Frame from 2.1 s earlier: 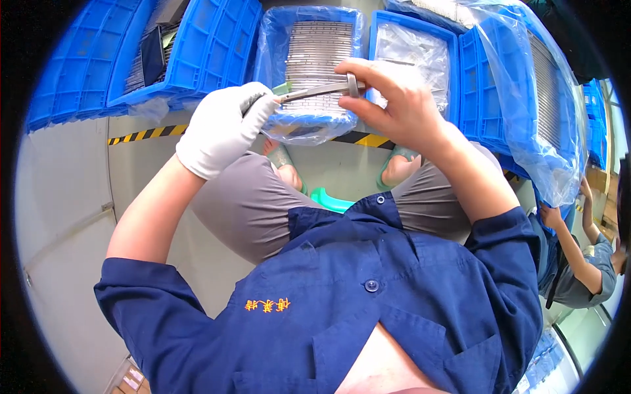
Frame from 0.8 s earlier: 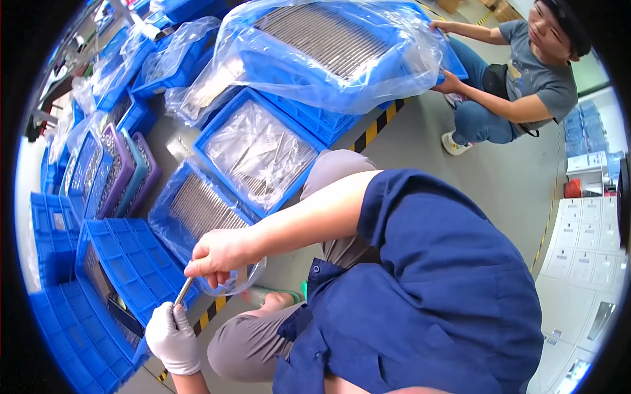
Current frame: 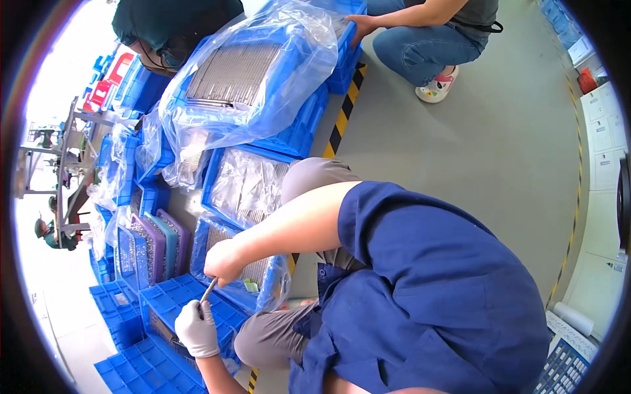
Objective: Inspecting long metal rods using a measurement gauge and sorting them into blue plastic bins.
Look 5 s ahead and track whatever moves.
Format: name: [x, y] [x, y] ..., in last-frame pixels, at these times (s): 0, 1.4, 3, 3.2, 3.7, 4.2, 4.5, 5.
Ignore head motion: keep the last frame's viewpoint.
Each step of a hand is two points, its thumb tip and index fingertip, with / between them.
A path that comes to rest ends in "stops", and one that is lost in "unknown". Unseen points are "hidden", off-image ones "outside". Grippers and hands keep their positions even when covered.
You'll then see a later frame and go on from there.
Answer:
long metal rod: [205, 295] [204, 294] [222, 284] [220, 286] [218, 286] [221, 283] stops
metal ring gauge: hidden [194, 269] hidden [207, 262] [203, 259] [211, 256] stops
left hand: [203, 304]/[200, 309] [201, 293]/[210, 296] [222, 288]/[228, 290] stops
right hand: [225, 287]/[222, 278] [197, 283]/[200, 276] unknown

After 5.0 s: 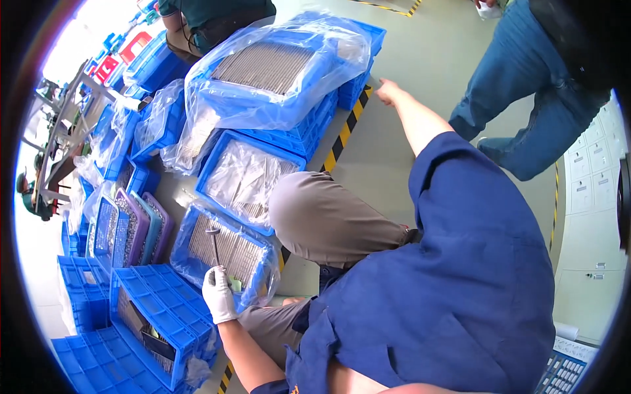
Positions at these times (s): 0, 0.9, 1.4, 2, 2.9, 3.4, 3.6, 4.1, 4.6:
long metal rod: [217, 262] [219, 260] [221, 258] [231, 226] [227, 244] [225, 253] [228, 255] [226, 252] [226, 242]
metal ring gauge: [212, 231] [216, 229] [219, 228] [235, 194] [227, 211] [226, 218] [229, 222] [227, 218] [229, 206]
left hand: [219, 267]/[223, 270] [221, 263]/[225, 266] [223, 264]/[226, 266] [229, 233]/[233, 238] [227, 253]/[230, 253] [226, 264]/[228, 263] [228, 267]/[229, 267] [228, 262]/[229, 262] [228, 252]/[230, 253]
right hand: [373, 93]/[377, 78] [380, 82]/[384, 63] [370, 139]/[373, 131] [395, 167]/[393, 158] [345, 164]/[334, 173] [340, 168]/[338, 179] [333, 173]/[332, 182] [325, 179]/[327, 191] [326, 152]/[325, 167]

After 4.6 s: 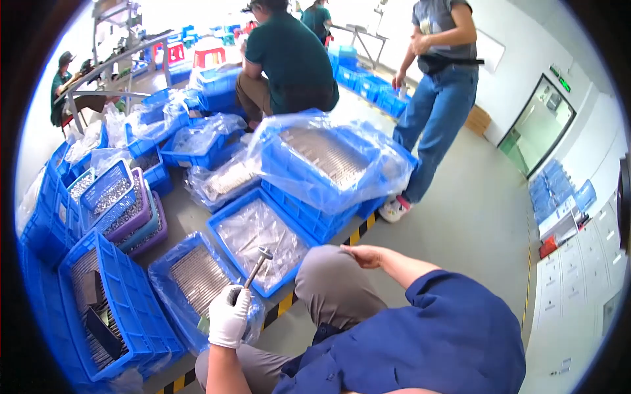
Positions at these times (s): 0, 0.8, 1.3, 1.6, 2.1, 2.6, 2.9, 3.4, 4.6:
long metal rod: [247, 283] [220, 280] [217, 284] [220, 287] [212, 293] [208, 298] [215, 291] [219, 295] [218, 298]
metal ring gauge: [265, 253] [237, 245] [237, 265] [241, 260] [244, 258] [253, 226] [252, 244] [237, 266] [235, 266]
left hand: [246, 291]/[245, 293] [219, 285]/[219, 287] [216, 290]/[210, 292] [221, 289]/[218, 294] [221, 293]/[212, 293] [211, 304]/[211, 306] [213, 299]/[213, 301] [217, 301]/[218, 310] [217, 308]/[213, 304]
right hand: [341, 246]/[335, 258] [245, 246]/[230, 240] [234, 264]/[239, 271] [242, 270]/[237, 258] [246, 267]/[234, 257] [251, 237]/[240, 224] [251, 254]/[244, 250] [234, 272]/[228, 273] [229, 275]/[226, 275]

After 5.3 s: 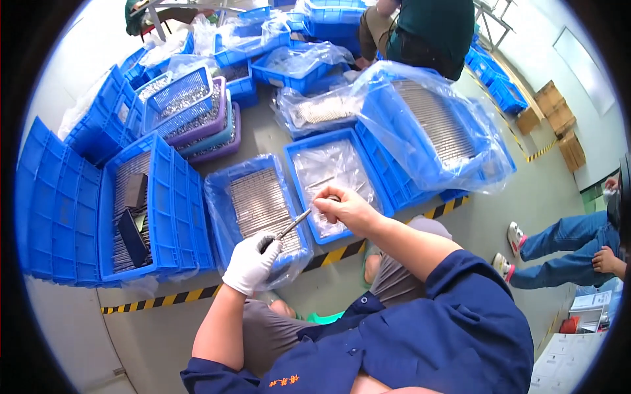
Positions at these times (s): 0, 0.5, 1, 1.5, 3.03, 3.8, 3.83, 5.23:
long metal rod: [279, 236] [276, 232] [268, 229] [282, 223] [303, 224] [277, 225] [278, 227] [285, 243]
metal ring gauge: [330, 200] [325, 198] [307, 212] [312, 216] [319, 190] [329, 199] [330, 200] [318, 221]
left hand: [278, 244]/[276, 242] [276, 241]/[273, 238] [268, 239]/[265, 229] [279, 228]/[278, 226] [301, 230]/[307, 233] [280, 231]/[274, 224] [281, 232]/[275, 225] [285, 248]/[281, 251]
right hand: [315, 203]/[314, 203] [315, 197]/[313, 200] [305, 220]/[298, 210] [312, 221]/[302, 219] [318, 194]/[313, 176] [325, 196]/[322, 200] [326, 198]/[323, 203] [320, 230]/[305, 214]

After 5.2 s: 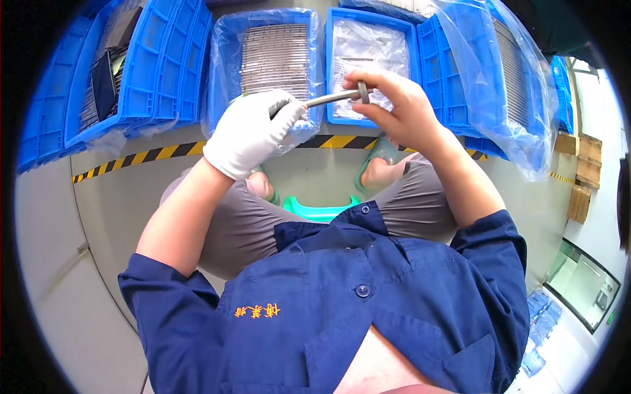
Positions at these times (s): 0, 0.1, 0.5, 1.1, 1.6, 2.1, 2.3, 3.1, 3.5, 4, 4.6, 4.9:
long metal rod: [306, 104] [294, 94] [280, 82] [300, 89] [314, 96] [312, 117] [308, 105] [294, 104] [287, 117] stops
metal ring gauge: [363, 93] [369, 84] [362, 88] [370, 71] [362, 60] [364, 62] [367, 64] [365, 89] [358, 93] [356, 96] stops
black smartphone: [104, 86] [104, 86] [104, 86] [104, 86] [104, 86] [104, 86] [104, 85] [107, 84] [108, 84] [113, 60] [114, 56] [107, 55]
left hand: [304, 111]/[294, 114] [304, 102]/[293, 101] [299, 93]/[287, 86] [306, 102]/[298, 91] [308, 108]/[304, 104] [322, 127]/[318, 118] [311, 118]/[309, 106] [112, 62]/[86, 70] [115, 68]/[89, 78] [130, 47]/[98, 51] [127, 49]/[97, 54] [123, 37]/[95, 38]
right hand: [358, 106]/[350, 77] [360, 99]/[352, 70] [365, 85]/[352, 88] [361, 90]/[354, 60] [367, 75]/[351, 57] [373, 73]/[350, 57] [376, 74]/[354, 56] [357, 96]/[354, 86] [350, 102]/[349, 87] stops

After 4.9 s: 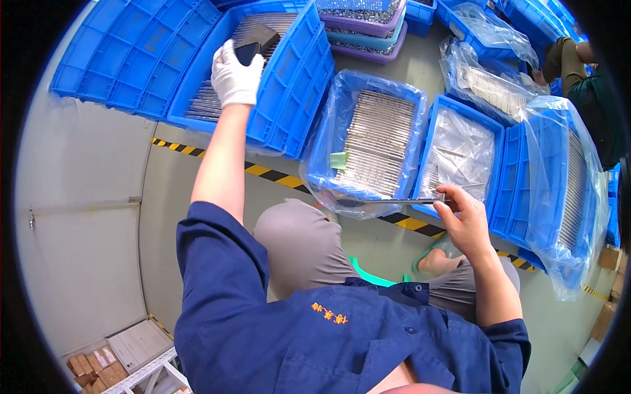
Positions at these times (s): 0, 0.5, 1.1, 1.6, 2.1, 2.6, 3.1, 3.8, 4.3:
long metal rod: [389, 201] [413, 163] [412, 171] [414, 185] [410, 176] [415, 190] [406, 180] [413, 189] [403, 183]
metal ring gauge: [443, 200] [476, 179] [471, 187] [471, 188] [471, 190] [466, 190] [466, 188] [469, 190] [459, 196]
left hand: [263, 57]/[235, 41] [409, 174]/[415, 157] [408, 179]/[411, 168] [403, 194]/[401, 186] [405, 182]/[406, 171] [404, 191]/[397, 188] [402, 188]/[401, 178] [406, 194]/[404, 184] [405, 194]/[401, 185]
right hand: [438, 206]/[441, 190] [480, 170]/[467, 169] [474, 177]/[462, 183] [461, 197]/[463, 176] [461, 199]/[459, 175] [454, 196]/[454, 192] [456, 197]/[453, 173] [461, 203]/[458, 176] [460, 192]/[450, 184]

